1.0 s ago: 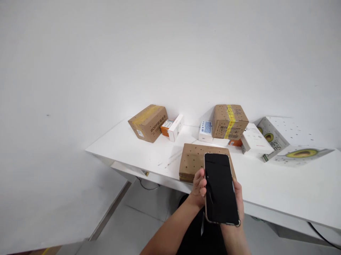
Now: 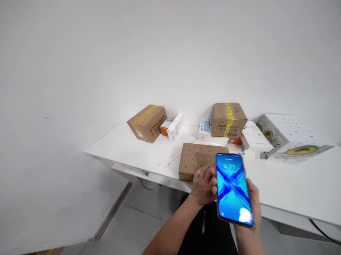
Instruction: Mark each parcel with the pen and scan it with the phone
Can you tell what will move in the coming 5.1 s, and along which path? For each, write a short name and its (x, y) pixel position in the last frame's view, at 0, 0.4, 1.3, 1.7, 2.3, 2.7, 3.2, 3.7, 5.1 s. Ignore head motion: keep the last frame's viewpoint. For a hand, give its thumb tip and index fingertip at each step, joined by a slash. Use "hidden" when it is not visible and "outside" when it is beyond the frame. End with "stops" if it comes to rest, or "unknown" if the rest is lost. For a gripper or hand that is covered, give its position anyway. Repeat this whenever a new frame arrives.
smartphone in patterned case: (234, 189) (264, 181) (258, 184) stops
dotted brown box with yellow tape: (206, 161) (206, 161) (208, 164) (193, 161) (178, 142) (188, 127) stops
white power bank box: (175, 127) (175, 127) (175, 127) (175, 127) (175, 127) (175, 127) (176, 123) (168, 162) (210, 178)
left hand: (220, 183)/(220, 171) (222, 181)/(221, 171) (182, 163)/(179, 156) (164, 170)/(167, 161) (181, 162)/(160, 146) (189, 148)/(181, 135) (173, 135)/(170, 127) (152, 165)/(147, 160) (178, 183)/(178, 176)
right hand: (245, 176)/(222, 165) (254, 177)/(263, 171) (240, 183)/(234, 176) (219, 178)/(217, 168) (226, 171)/(227, 166) (228, 174)/(227, 171) (230, 175)/(229, 172) (231, 174)/(230, 172) (228, 190)/(220, 186)

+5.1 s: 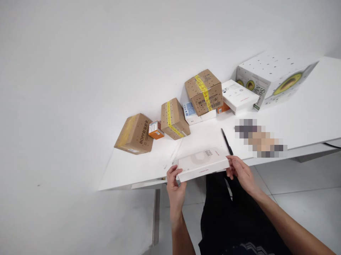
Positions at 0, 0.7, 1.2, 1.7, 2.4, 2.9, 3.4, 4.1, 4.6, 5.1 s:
white power bank box: (202, 164) (198, 164) (188, 172) (202, 171) (199, 172) (202, 172) (202, 168) (200, 161) stops
black pen: (227, 142) (227, 142) (227, 142) (227, 142) (227, 142) (226, 140) (227, 139) (261, 177) (246, 179) (253, 168)
left hand: (185, 177)/(182, 171) (183, 175)/(169, 165) (184, 180)/(168, 173) (202, 190)/(210, 188) (188, 175)/(181, 167) (199, 179)/(192, 167) unknown
right hand: (232, 160)/(224, 158) (219, 171)/(217, 169) (214, 174)/(213, 176) (221, 168)/(212, 177) (215, 182)/(211, 173) (227, 150)/(227, 146) (229, 145)/(223, 141) (256, 180)/(247, 171) (238, 182)/(234, 174) (243, 169)/(239, 161)

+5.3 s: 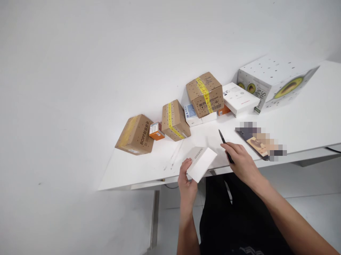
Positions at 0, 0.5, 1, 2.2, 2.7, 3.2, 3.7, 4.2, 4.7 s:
smartphone in patterned case: (259, 142) (259, 142) (257, 142) (210, 196) (211, 194) (229, 179) (257, 143) (258, 144) (259, 146)
white power bank box: (200, 162) (199, 161) (197, 160) (202, 151) (204, 150) (201, 155) (199, 159) (167, 129) (164, 113)
left hand: (196, 172)/(189, 161) (196, 170)/(188, 160) (195, 169)/(187, 159) (193, 175)/(199, 172) (195, 181)/(194, 172) unknown
right hand: (231, 154)/(220, 145) (235, 146)/(232, 137) (246, 143)/(254, 133) (214, 173)/(191, 185) (214, 171)/(193, 188) (234, 162)/(211, 168) (250, 144)/(255, 135) (242, 144)/(244, 139) (234, 152)/(232, 149)

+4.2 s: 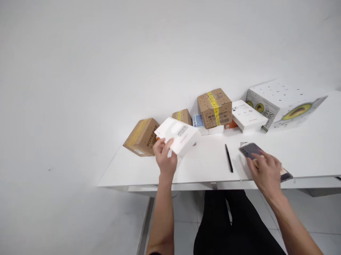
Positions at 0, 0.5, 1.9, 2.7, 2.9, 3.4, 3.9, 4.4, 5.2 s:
white power bank box: (177, 135) (174, 121) stops
black pen: (229, 158) (229, 158) (229, 158) (229, 158) (229, 158) (229, 158) (229, 158) (223, 155) (227, 165)
small orange printed box: (164, 136) (163, 135) (204, 173) (190, 169) (187, 169) (190, 170) (188, 173) (189, 173) (201, 164)
left hand: (172, 148)/(173, 140) (162, 138)/(158, 130) (191, 171)/(195, 165) (192, 175)/(173, 165) (192, 175)/(171, 166) (195, 180)/(172, 171) (195, 181)/(171, 172) (197, 178)/(171, 169) (202, 177)/(196, 163)
right hand: (247, 160)/(250, 155) (238, 166)/(236, 164) (223, 179)/(216, 169) (218, 178)/(211, 174) (218, 177)/(212, 175) (218, 178)/(212, 175) (219, 177)/(213, 175) (228, 163)/(226, 154) (229, 165)/(233, 166)

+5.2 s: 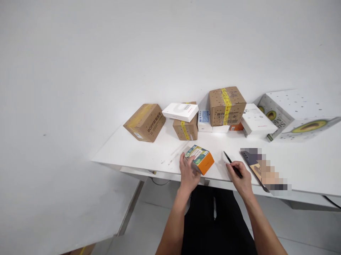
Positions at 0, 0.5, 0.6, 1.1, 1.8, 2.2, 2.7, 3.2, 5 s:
smartphone in patterned case: (262, 171) (262, 171) (262, 171) (262, 171) (262, 171) (262, 171) (262, 171) (262, 171) (209, 174)
black pen: (233, 165) (236, 165) (239, 166) (227, 149) (220, 148) (217, 149) (216, 149) (222, 158) (217, 159)
left hand: (197, 171)/(195, 157) (208, 170)/(195, 154) (208, 173)/(192, 152) (207, 174)/(189, 152) (206, 173)/(193, 151) stops
right hand: (228, 166)/(231, 167) (231, 164)/(231, 160) (231, 162)/(233, 160) (221, 145)/(217, 146) (209, 146)/(209, 151) (207, 148)/(207, 151) (206, 148)/(207, 152) (225, 156)/(218, 149) (215, 164)/(197, 163)

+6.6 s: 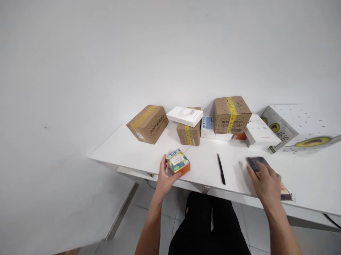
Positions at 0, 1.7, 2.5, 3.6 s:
black pen: (221, 169) (221, 169) (235, 162) (258, 174)
small orange printed box: (178, 163) (173, 125) stops
brown BOPP carton: (148, 124) (140, 132) (200, 167) (208, 168)
left hand: (180, 171)/(166, 155) (127, 140)/(118, 136) (165, 147)/(172, 149) (175, 180)/(173, 168)

